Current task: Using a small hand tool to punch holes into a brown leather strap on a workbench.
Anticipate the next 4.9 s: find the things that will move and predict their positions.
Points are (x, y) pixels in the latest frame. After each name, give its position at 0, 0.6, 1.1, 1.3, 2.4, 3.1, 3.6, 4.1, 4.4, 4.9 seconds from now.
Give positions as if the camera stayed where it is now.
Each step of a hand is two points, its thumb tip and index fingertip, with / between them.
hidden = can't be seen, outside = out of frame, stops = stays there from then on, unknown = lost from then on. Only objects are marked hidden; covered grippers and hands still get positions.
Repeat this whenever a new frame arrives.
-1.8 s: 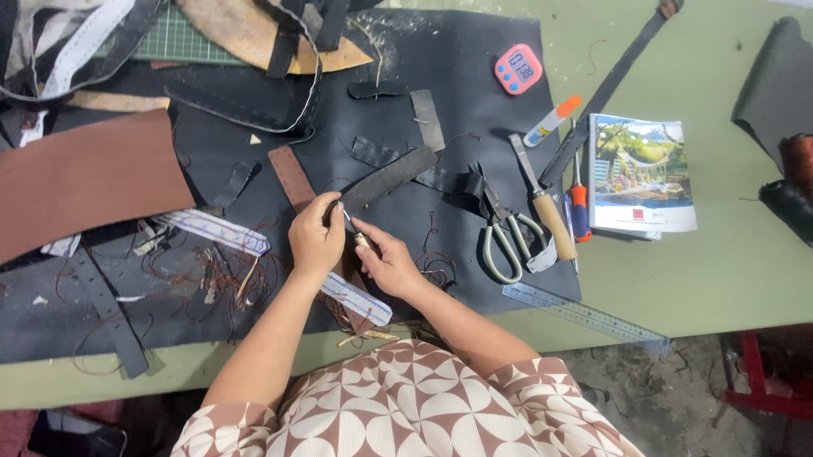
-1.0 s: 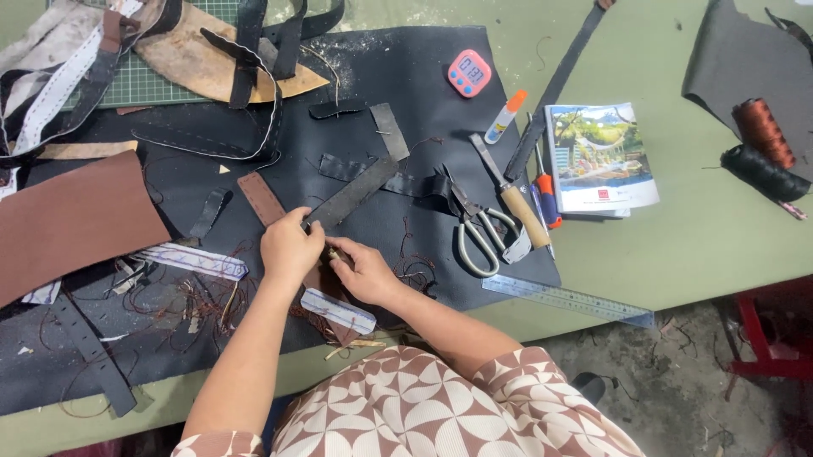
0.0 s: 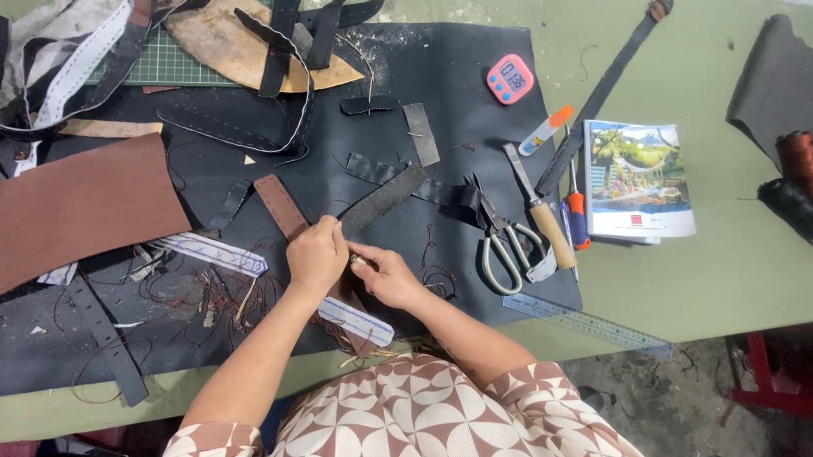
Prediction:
left hand: (338, 224)/(334, 231) (338, 225)/(335, 231) (336, 225)/(335, 232) (336, 225)/(335, 229) (336, 243)/(342, 234) (341, 233)/(347, 234) (338, 231)/(346, 234) (328, 232)/(337, 234) stops

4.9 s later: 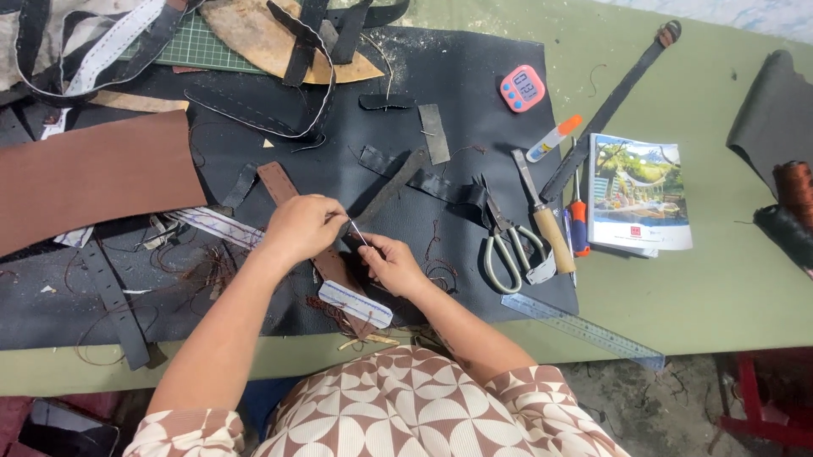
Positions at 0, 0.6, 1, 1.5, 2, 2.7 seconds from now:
left hand: (338, 216)/(344, 218) (225, 229)/(230, 223) (349, 222)/(346, 199) (349, 226)/(343, 208) (350, 224)/(340, 206) (346, 218)/(342, 214)

